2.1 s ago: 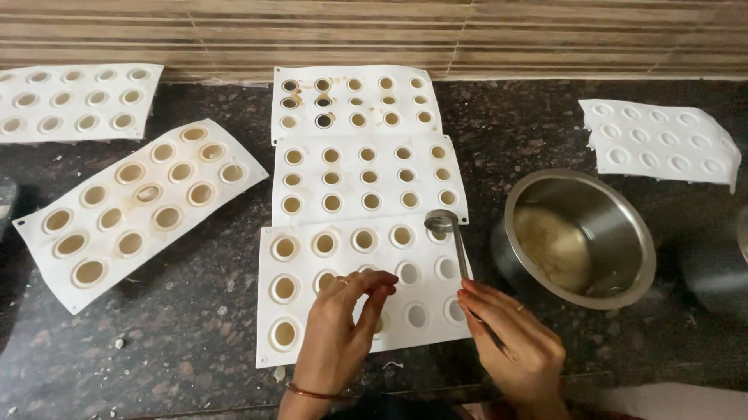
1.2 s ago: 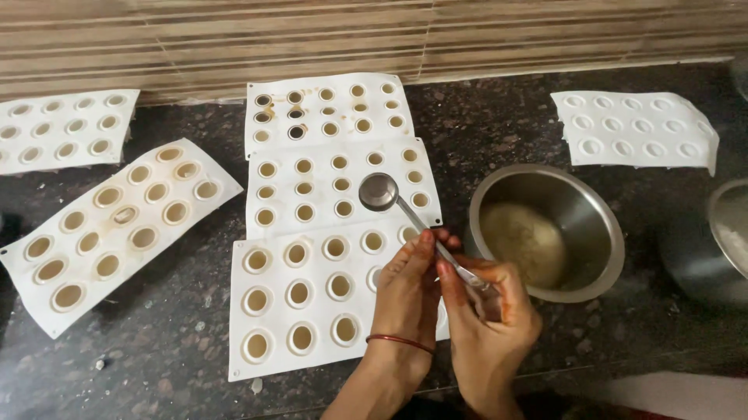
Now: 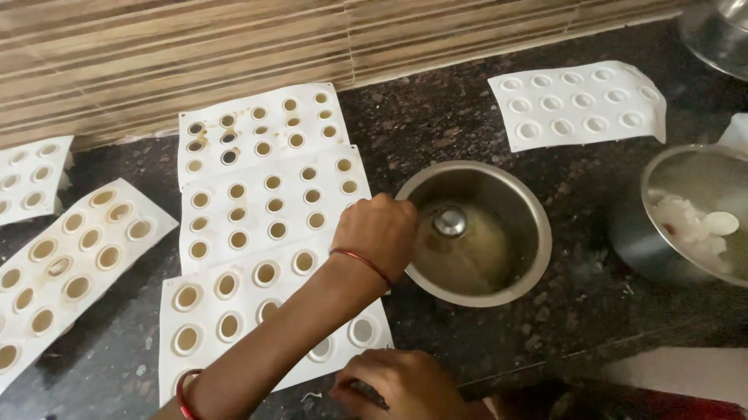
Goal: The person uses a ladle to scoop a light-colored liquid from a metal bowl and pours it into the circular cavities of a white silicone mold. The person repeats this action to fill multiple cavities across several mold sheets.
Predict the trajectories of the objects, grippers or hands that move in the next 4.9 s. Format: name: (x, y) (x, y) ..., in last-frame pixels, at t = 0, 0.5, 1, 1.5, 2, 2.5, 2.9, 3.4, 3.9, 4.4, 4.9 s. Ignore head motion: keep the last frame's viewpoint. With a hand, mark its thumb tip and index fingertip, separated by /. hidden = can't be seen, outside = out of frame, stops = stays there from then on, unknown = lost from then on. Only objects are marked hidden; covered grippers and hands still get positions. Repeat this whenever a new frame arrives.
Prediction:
small steel ladle: (430, 222) (439, 229) (448, 237) (400, 221) (325, 209) (277, 233) (282, 239) (296, 241) (295, 243) (293, 251) (295, 256)
left hand: (401, 228)/(399, 227) (433, 233)/(436, 234) (434, 232)/(428, 221) (378, 204)/(372, 210) (293, 194)/(296, 207) (245, 221)/(250, 234) (259, 231)/(257, 242) (275, 237)/(266, 248) (279, 252)/(271, 266) (277, 270)/(272, 287) (279, 286)/(278, 289)
right hand: (342, 397)/(347, 384) (347, 397)/(357, 386) (356, 392)/(362, 381) (354, 389)/(356, 378) (374, 349)/(377, 329) (359, 329)/(370, 302) (355, 325)/(369, 303) (355, 327)/(368, 303) (352, 327)/(368, 306) (356, 331)/(366, 303) (358, 333)/(367, 304)

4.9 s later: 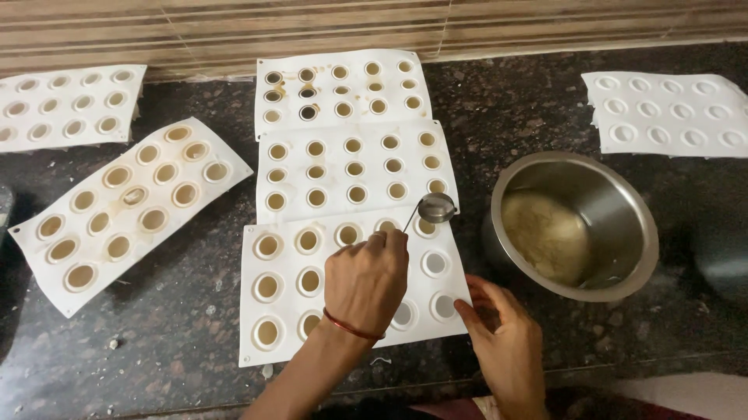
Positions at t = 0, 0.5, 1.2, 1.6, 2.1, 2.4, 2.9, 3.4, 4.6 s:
small steel ladle: (411, 219) (404, 227) (523, 197) (533, 203) (537, 215) (538, 209) (500, 180) (408, 188) (403, 206)
left hand: (392, 247)/(390, 250) (393, 252)/(386, 259) (498, 204)/(489, 213) (513, 223)/(514, 225) (512, 217)/(513, 215) (522, 200)/(506, 188) (477, 164)/(465, 167) (386, 180)/(381, 189) (382, 214)/(377, 221)
right hand: (456, 304)/(465, 278) (456, 306)/(466, 279) (457, 305)/(469, 280) (460, 307)/(472, 291) (461, 307)/(471, 283) (461, 306)/(470, 280) stops

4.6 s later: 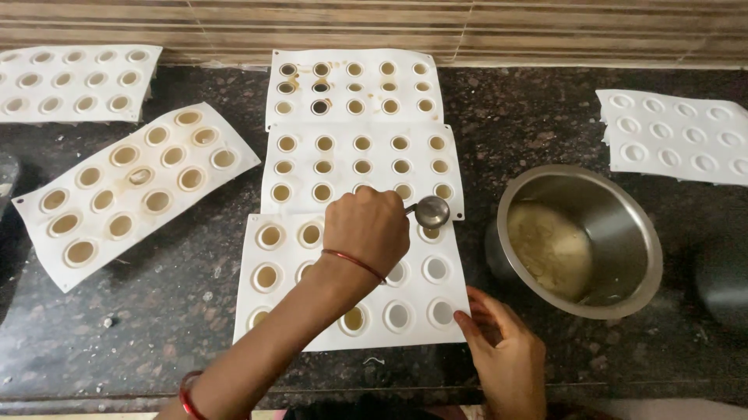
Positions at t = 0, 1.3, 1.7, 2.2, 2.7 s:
small steel ladle: (413, 209) (409, 234) (408, 242) (405, 247) (399, 255)
left hand: (391, 216)/(385, 222) (392, 279)/(393, 269) (393, 294)/(393, 276) (393, 268)/(389, 280) (403, 265)/(414, 276)
right hand: (458, 316)/(468, 289) (439, 314)/(453, 279) (425, 314)/(437, 279) (408, 315)/(410, 281) (416, 297)/(416, 275)

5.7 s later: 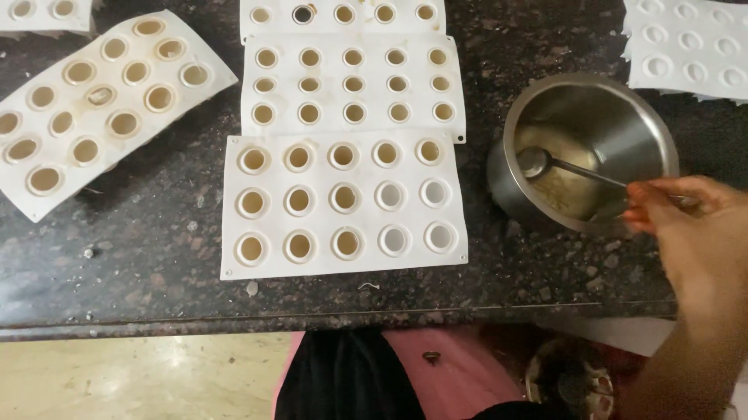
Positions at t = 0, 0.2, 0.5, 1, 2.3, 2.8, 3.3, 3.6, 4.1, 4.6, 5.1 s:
small steel ladle: (594, 176) (601, 179) (595, 195) (569, 190) (614, 183) (634, 172) (627, 127) (625, 112) (434, 156) (421, 161) (417, 166)
right hand: (643, 188)/(649, 186) (649, 189)/(657, 185) (627, 202)/(650, 197) (584, 188)/(613, 176) (674, 170)/(675, 170) (710, 157)/(715, 152) unknown

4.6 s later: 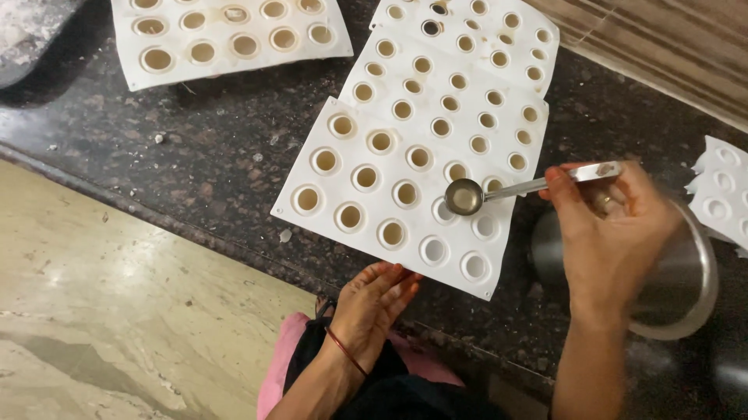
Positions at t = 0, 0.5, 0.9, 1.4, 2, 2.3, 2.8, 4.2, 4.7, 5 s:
small steel ladle: (521, 188) (516, 191) (506, 200) (499, 208) (487, 219) (482, 231) (487, 223) (718, 246) (699, 275) (690, 279)
right hand: (555, 172)/(570, 167) (540, 181)/(556, 183) (530, 195)/(544, 193) (523, 215)/(535, 215) (493, 249)/(510, 248) (471, 273)/(483, 271) (475, 271)/(487, 261) (377, 365)/(372, 344) (612, 407)/(610, 393) (707, 356)/(708, 349)

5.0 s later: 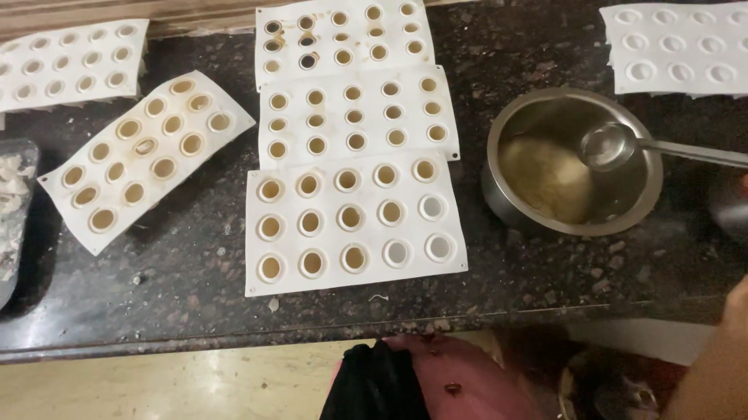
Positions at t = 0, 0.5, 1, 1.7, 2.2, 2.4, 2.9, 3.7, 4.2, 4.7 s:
small steel ladle: (672, 148) (625, 157) (556, 159) (517, 149) (484, 141) (469, 137) (414, 166) (393, 182) (393, 195) (383, 210)
left hand: outside/(6, 260) (293, 267)/(318, 267) (366, 298)/(387, 290) (369, 283)/(388, 281) (366, 282)/(383, 282) stops
right hand: (725, 211)/(723, 204) (670, 156)/(681, 152) (574, 155)/(584, 153) unknown

